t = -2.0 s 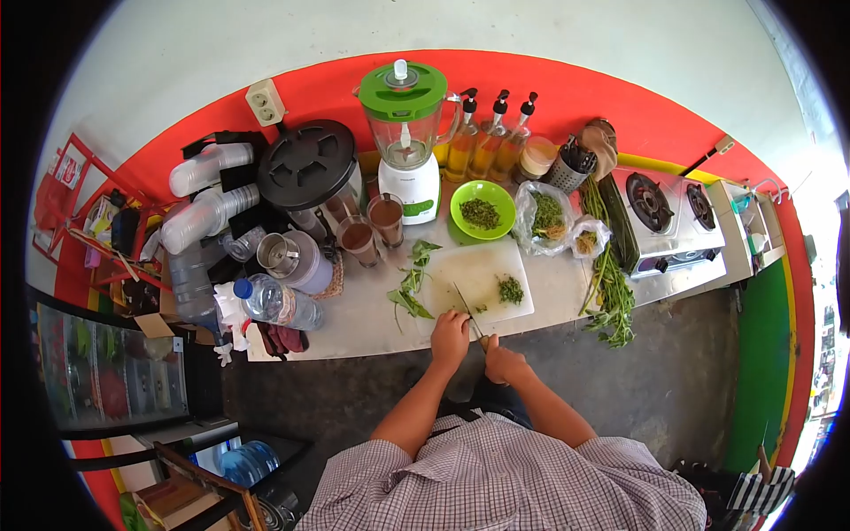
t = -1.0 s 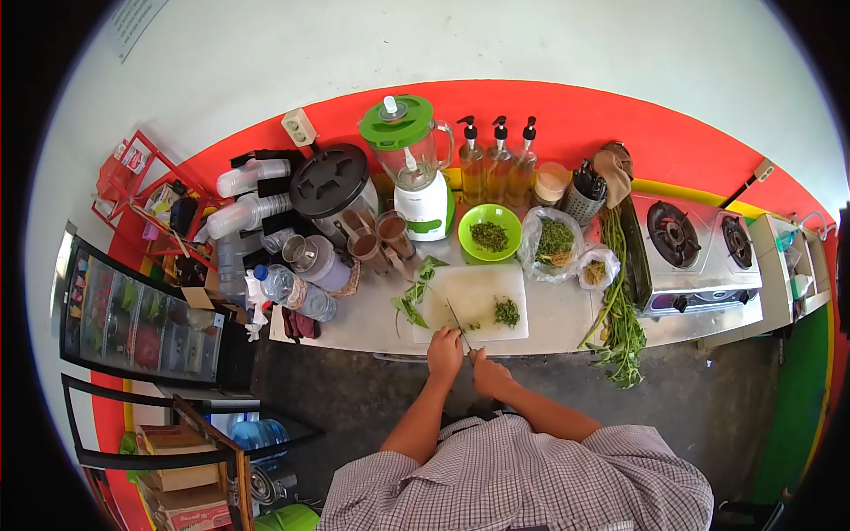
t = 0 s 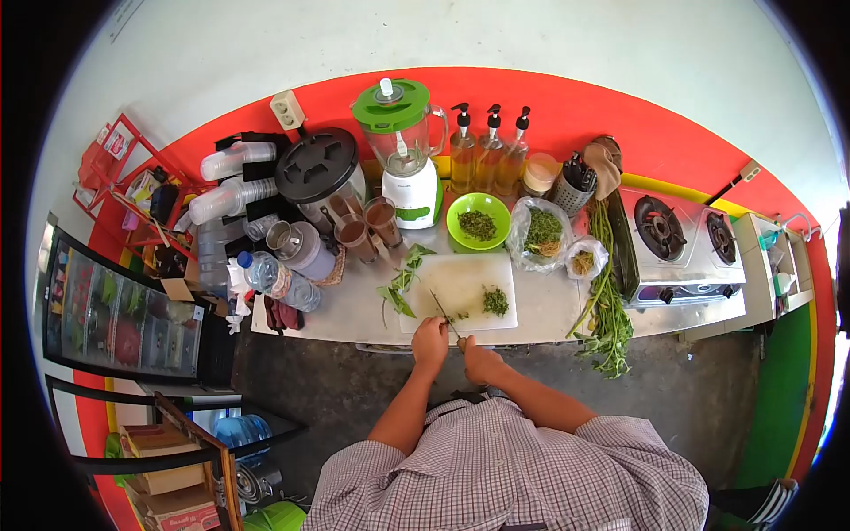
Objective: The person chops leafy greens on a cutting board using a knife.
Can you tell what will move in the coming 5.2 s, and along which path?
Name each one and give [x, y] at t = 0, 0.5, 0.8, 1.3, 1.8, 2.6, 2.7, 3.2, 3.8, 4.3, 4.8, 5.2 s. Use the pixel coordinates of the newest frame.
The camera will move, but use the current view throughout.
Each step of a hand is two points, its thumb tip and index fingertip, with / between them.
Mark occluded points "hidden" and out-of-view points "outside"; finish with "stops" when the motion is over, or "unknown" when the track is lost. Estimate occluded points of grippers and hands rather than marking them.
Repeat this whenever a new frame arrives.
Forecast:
kitchen knife with wooden handle: [449, 321] [448, 325] [448, 325] [444, 322] [444, 324] [463, 317] [472, 316] [459, 318] [450, 315] stops
right hand: [471, 370]/[475, 343] [468, 370]/[473, 346] [465, 368]/[471, 345] [465, 372]/[470, 348] [461, 374]/[469, 346] [475, 364]/[485, 346] [481, 362]/[493, 347] [467, 361]/[482, 348] [463, 355]/[474, 341] stops

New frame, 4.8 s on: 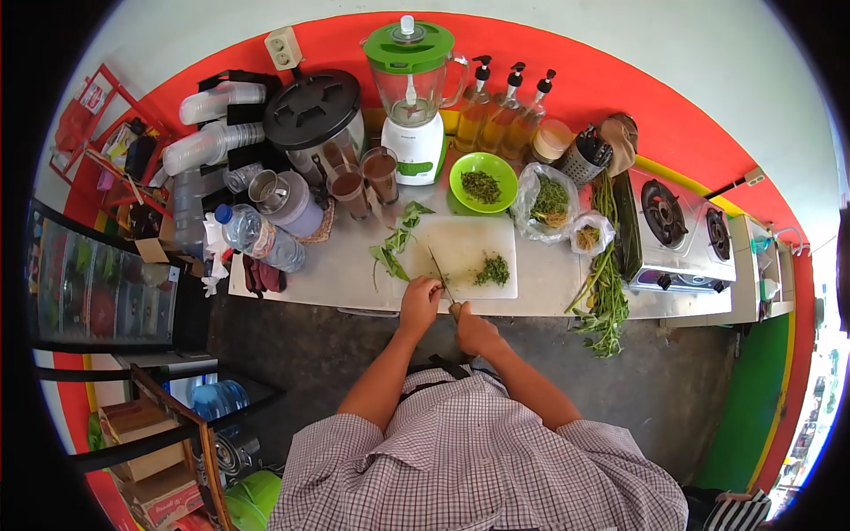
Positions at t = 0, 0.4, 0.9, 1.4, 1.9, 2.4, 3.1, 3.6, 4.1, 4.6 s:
kitchen knife with wooden handle: [445, 283] [443, 280] [442, 286] [441, 282] [439, 284] [437, 285] [429, 284] [483, 276] [482, 282] [471, 284]
leafy green sprig: [440, 285] [438, 287] [437, 286] [435, 284] [435, 285] [434, 286] [421, 285] hidden hidden hidden
left hand: [440, 292]/[438, 288] [438, 292]/[436, 288] [437, 289]/[435, 286] [437, 290]/[436, 285] [434, 289]/[433, 283] [434, 289]/[433, 284] [427, 286]/[423, 287] [430, 278]/[424, 283] [400, 256]/[401, 243] [407, 245]/[411, 238]
right hand: [459, 333]/[469, 312] [459, 329]/[468, 307] [458, 338]/[469, 312] [462, 334]/[468, 311] [452, 337]/[467, 311] [456, 334]/[463, 316] [441, 336]/[455, 318] [479, 326]/[496, 314] [489, 330]/[500, 314] [480, 330]/[491, 314]

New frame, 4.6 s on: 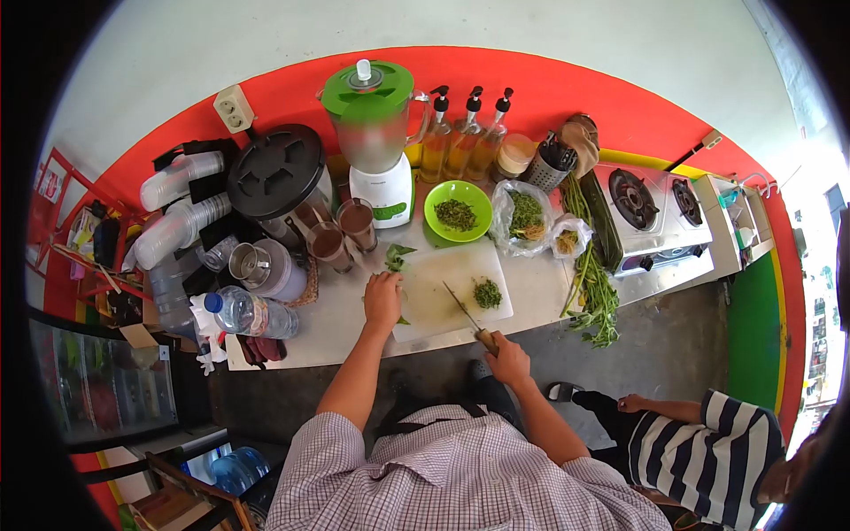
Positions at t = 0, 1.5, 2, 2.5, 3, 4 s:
leafy green sprig: [390, 272] [436, 318] [441, 319] stops
left hand: [397, 289]/[400, 281] [443, 313]/[438, 312] [442, 318]/[439, 320] [443, 319]/[444, 314] [446, 319]/[445, 314] [450, 319]/[447, 315]

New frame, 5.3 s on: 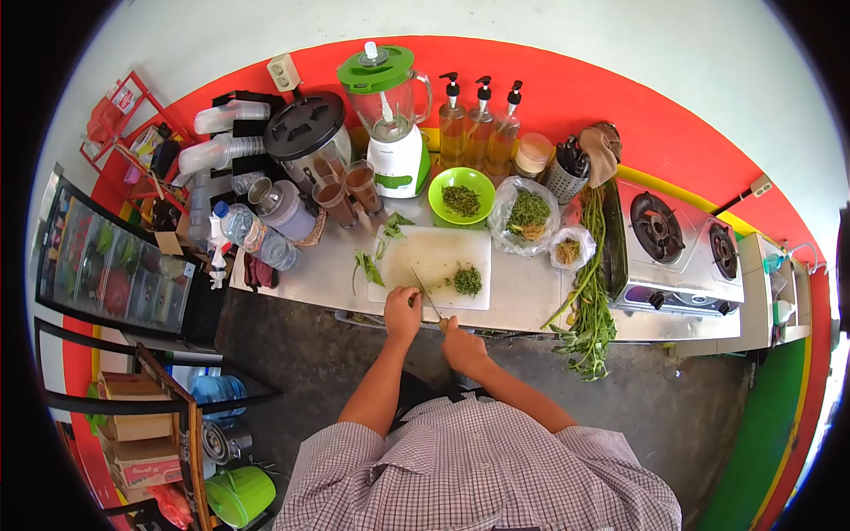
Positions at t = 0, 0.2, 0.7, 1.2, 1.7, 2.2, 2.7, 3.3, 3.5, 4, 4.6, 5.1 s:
kitchen knife with wooden handle: [430, 301] [430, 302] [421, 292] [418, 293] [415, 291] [414, 292] [413, 289] [412, 294] [412, 294] [410, 292] [443, 295] [462, 293]
left hand: [419, 296]/[416, 293] [415, 298]/[417, 295] [413, 295]/[414, 294] [409, 299]/[410, 294] [406, 296]/[407, 292] [405, 299]/[406, 293] [407, 297]/[406, 291] [405, 298]/[406, 296] [405, 297]/[406, 296] [405, 301]/[406, 297] [416, 298]/[415, 292] [426, 284]/[424, 266]
right hand: [445, 341]/[457, 326] [444, 343]/[455, 328] [432, 335]/[442, 321] [422, 341]/[436, 323] [414, 340]/[430, 324] [409, 341]/[428, 323] [421, 338]/[434, 318] [423, 343]/[436, 320] [420, 345]/[433, 325] [421, 342]/[433, 322] [451, 341]/[464, 324] [456, 336]/[472, 323]

